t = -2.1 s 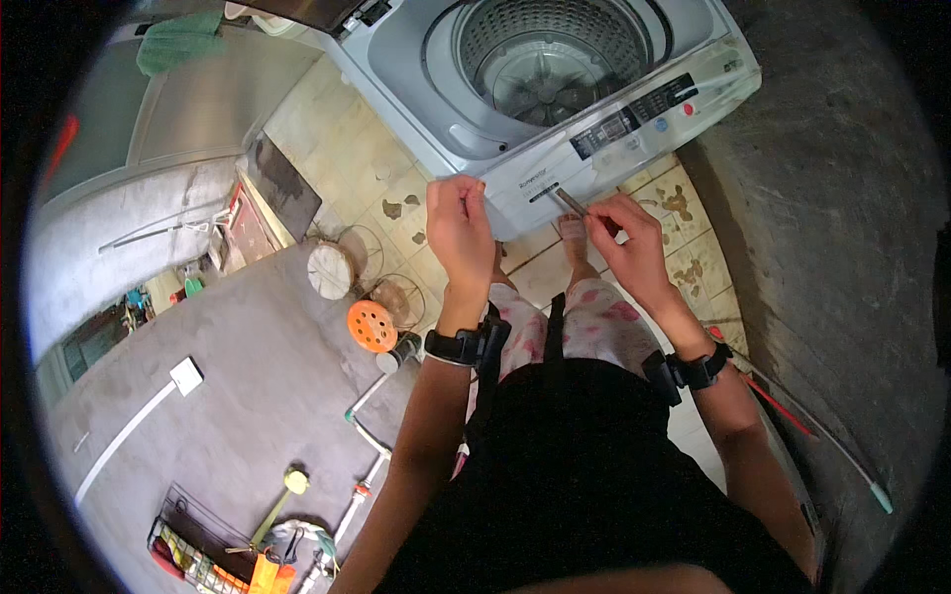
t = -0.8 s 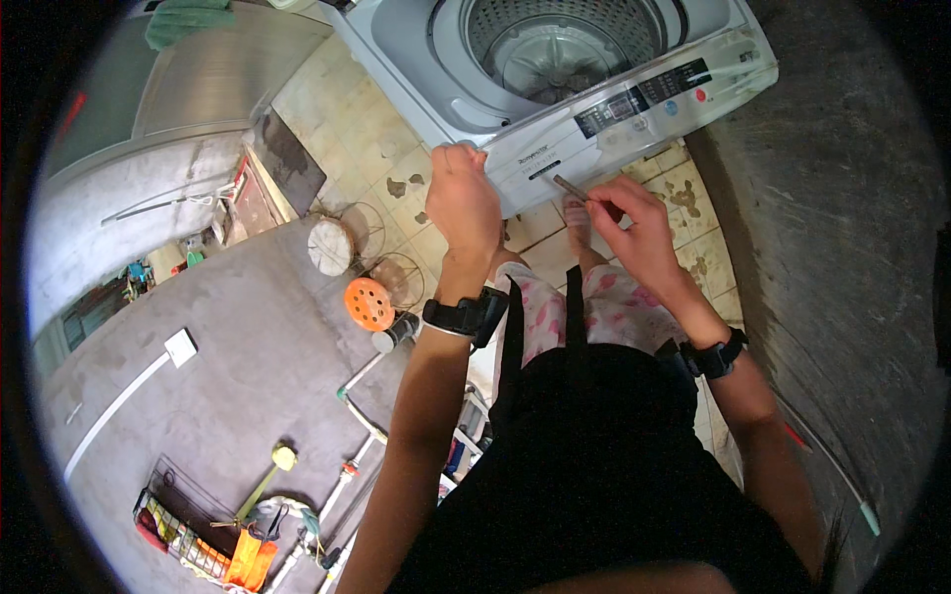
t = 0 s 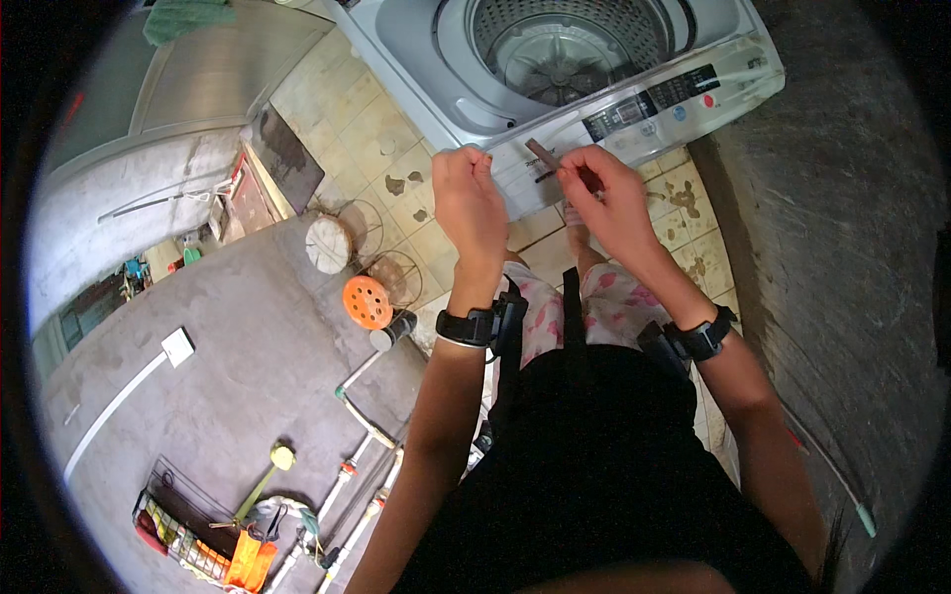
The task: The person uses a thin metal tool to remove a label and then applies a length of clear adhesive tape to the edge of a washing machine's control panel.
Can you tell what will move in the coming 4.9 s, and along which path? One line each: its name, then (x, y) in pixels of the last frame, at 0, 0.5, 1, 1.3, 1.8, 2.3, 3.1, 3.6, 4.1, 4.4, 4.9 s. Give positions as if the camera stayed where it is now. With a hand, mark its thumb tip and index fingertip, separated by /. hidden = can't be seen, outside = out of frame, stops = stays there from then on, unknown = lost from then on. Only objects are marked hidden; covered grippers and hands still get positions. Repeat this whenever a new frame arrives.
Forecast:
thin metal tool: (545, 156) (499, 126) (477, 136) (482, 135) (485, 135) (508, 147) (599, 161) (738, 243) (734, 257) (732, 222) (754, 197)
clear plastic film strip: (639, 111) (639, 111) (629, 115) (626, 117) (623, 115) (628, 118) (649, 111) (700, 172) (711, 165) (728, 146) (733, 128)
left hand: (486, 160)/(482, 161) (486, 164)/(481, 168) (469, 163)/(465, 155) (477, 158)/(469, 151) (479, 159)/(467, 154) (487, 162)/(469, 158) (518, 171)/(522, 150) (565, 166)/(569, 142) (707, 248)/(711, 216) (701, 244)/(696, 242) (678, 180)/(666, 177)
right hand: (567, 177)/(569, 168) (517, 164)/(504, 146) (500, 163)/(488, 152) (510, 166)/(497, 154) (522, 176)/(499, 154) (541, 179)/(516, 160) (620, 193)/(611, 178) (736, 273)/(731, 267) (734, 284)/(730, 273) (731, 252)/(727, 235) (755, 214)/(758, 201)

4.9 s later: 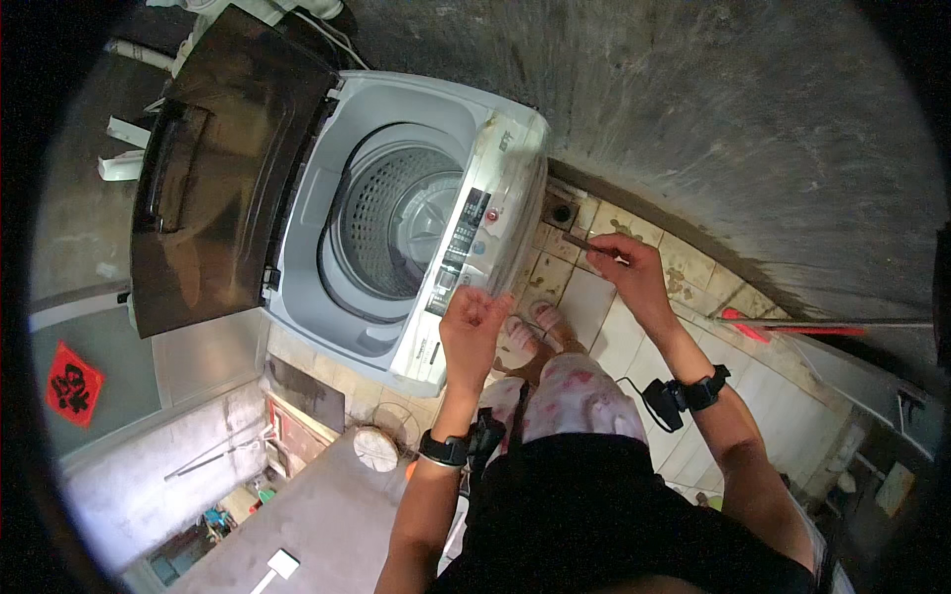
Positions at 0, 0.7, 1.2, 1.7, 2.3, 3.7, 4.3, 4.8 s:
thin metal tool: (582, 244) (531, 114) (502, 109) (501, 110) (533, 127) (569, 147) (579, 154) (548, 141)
clear plastic film strip: (511, 223) (503, 160) (511, 138) (512, 140) (517, 139) (547, 145) (541, 165) (510, 193)
left hand: (504, 298)/(496, 302) (486, 188)/(483, 186) (498, 133)/(488, 116) (493, 132)/(488, 117) (490, 129)/(485, 117) (524, 132)/(523, 118) (515, 184)/(515, 167) (472, 235)/(464, 229)
right hand: (593, 255)/(590, 241) (544, 124)/(542, 116) (517, 113)/(512, 107) (518, 118)/(513, 112) (550, 138)/(547, 133) (579, 159)/(575, 156) (584, 163)/(581, 165) (555, 144)/(553, 146)

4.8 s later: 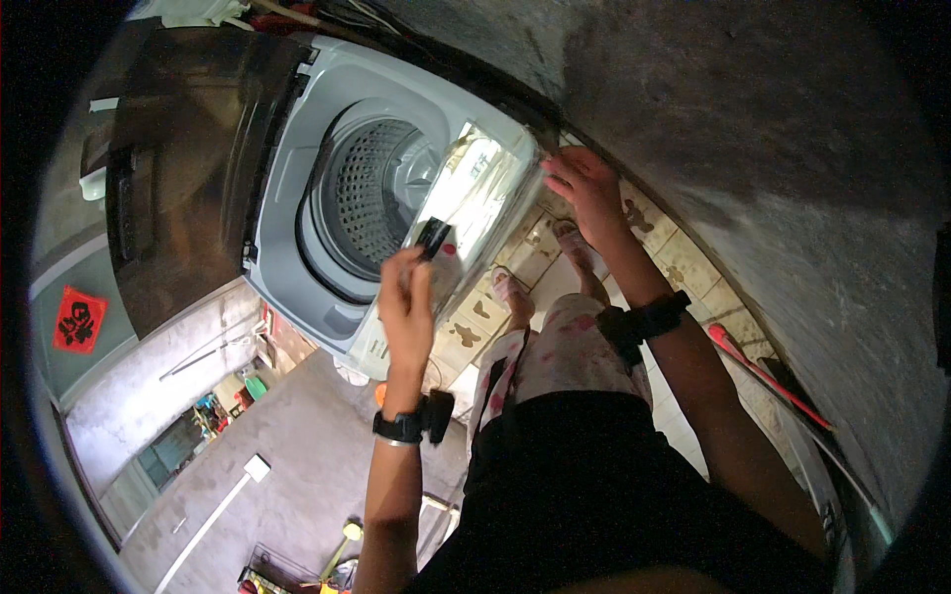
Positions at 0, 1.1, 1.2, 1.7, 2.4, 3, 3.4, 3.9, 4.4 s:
clear plastic film strip: (480, 220) (535, 181) (535, 182) (530, 186) (530, 180) (521, 171) (512, 173) (526, 183) (515, 195)
left hand: (425, 270)/(420, 259) (528, 181)/(524, 166) (528, 184)/(525, 166) (524, 183)/(522, 170) (530, 177)/(524, 163) (514, 169)/(506, 163) (503, 178)/(497, 177) (515, 169)/(507, 162) (493, 190)/(489, 194)
right hand: (555, 160)/(554, 158) (539, 155)/(543, 155) (541, 156)/(545, 156) (538, 168)/(543, 167) (533, 153)/(536, 156) (541, 150)/(548, 166) (528, 155)/(538, 165) (537, 161)/(549, 166) (550, 173)/(558, 181)

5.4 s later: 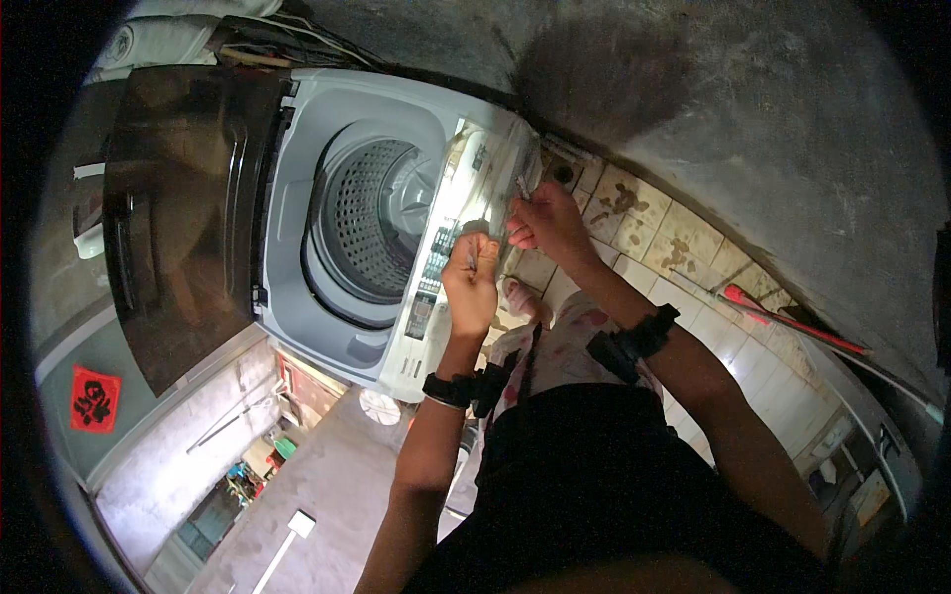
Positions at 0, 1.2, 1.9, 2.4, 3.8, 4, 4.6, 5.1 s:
thin metal tool: (523, 190) (529, 276) (533, 273) (520, 284) (391, 383) (382, 380) (396, 367) (438, 356)
clear plastic film strip: (495, 215) (421, 334) (405, 410) (393, 426) (325, 457) (338, 424) (414, 381) (401, 393)
left hand: (489, 243)/(489, 248) (372, 396)/(377, 394) (331, 435)/(335, 443) (290, 479)/(297, 482) (243, 504)/(242, 495) (302, 451)/(291, 442) (410, 374)/(422, 370) (394, 383)/(404, 384)
right hand: (514, 201)/(525, 205) (524, 288)/(532, 293) (528, 282)/(536, 288) (516, 294)/(528, 296) (401, 387)/(403, 384) (391, 384)/(394, 380) (399, 370)/(404, 365) (446, 361)/(451, 360)

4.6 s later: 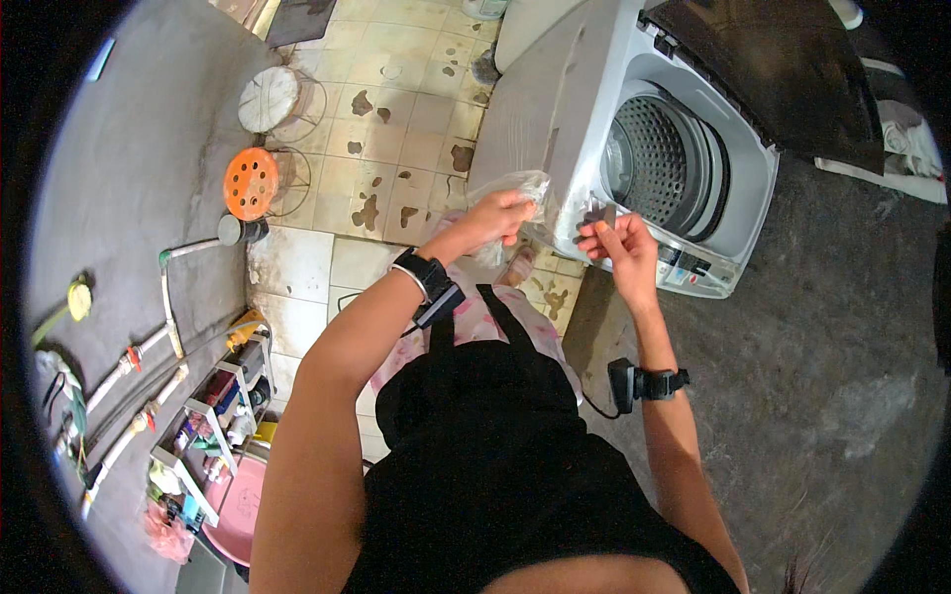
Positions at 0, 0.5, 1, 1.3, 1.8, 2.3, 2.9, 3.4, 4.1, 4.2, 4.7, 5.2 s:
thin metal tool: (599, 217) (596, 254) (600, 268) (590, 247) (592, 245) (582, 228) (578, 226) (562, 285) (603, 262) (605, 256) (599, 242) (552, 236)
clear plastic film strip: (508, 203) (495, 189) (395, 164) (428, 200) (531, 201) (544, 204) (552, 204) (560, 203) (553, 207) (559, 206) (540, 220) (529, 204)
left hand: (536, 205)/(532, 216) (512, 180)/(512, 194) (392, 138)/(396, 139) (449, 181)/(433, 190) (541, 185)/(539, 197) (555, 195)/(557, 192) (563, 203)/(568, 201) (574, 221)/(580, 212) (568, 223)/(573, 209) (572, 224)/(570, 208) (562, 229)/(563, 219) (554, 217)/(550, 223)
right hand: (603, 223)/(609, 230) (593, 264)/(600, 272) (591, 274)/(593, 285) (588, 259)/(586, 271) (591, 261)/(594, 261) (577, 247)/(589, 232) (571, 249)/(581, 231) (564, 303)/(572, 288) (600, 280)/(602, 278) (603, 274)/(607, 272) (597, 263)/(593, 259) (587, 236)/(592, 216)

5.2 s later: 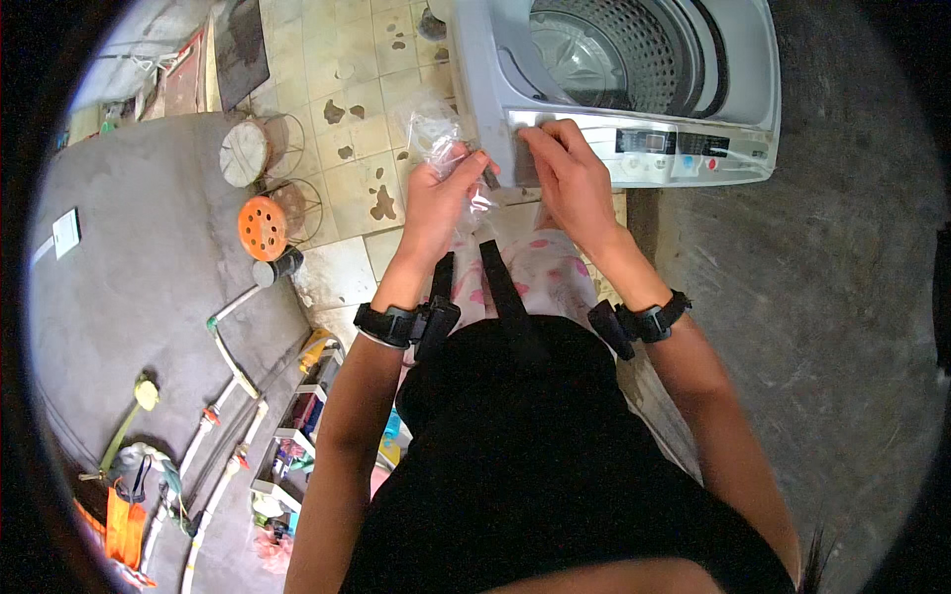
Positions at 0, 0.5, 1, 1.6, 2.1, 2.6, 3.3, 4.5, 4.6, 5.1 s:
thin metal tool: (489, 175) (494, 161) (499, 158) (497, 155) (497, 155) (498, 155) (495, 153) (497, 160) (497, 158) (471, 161)
clear plastic film strip: (444, 153) (451, 135) (459, 133) (460, 131) (460, 129) (459, 128) (456, 127) (458, 136) (458, 135) (438, 146)
left hand: (480, 153)/(480, 162) (493, 144)/(496, 154) (497, 147)/(499, 155) (499, 149)/(499, 160) (499, 148)/(499, 158) (499, 150)/(500, 158) (496, 147)/(495, 158) (496, 152)/(495, 160) (496, 151)/(496, 158) (470, 151)/(474, 159)
right hand: (539, 157)/(529, 132) (533, 149)/(541, 148) (531, 138)/(554, 145) (532, 137)/(554, 153) (531, 141)/(553, 156) (536, 140)/(555, 155) (528, 137)/(533, 150) (553, 145)/(542, 129) (549, 141)/(534, 127) (548, 144)/(541, 132)

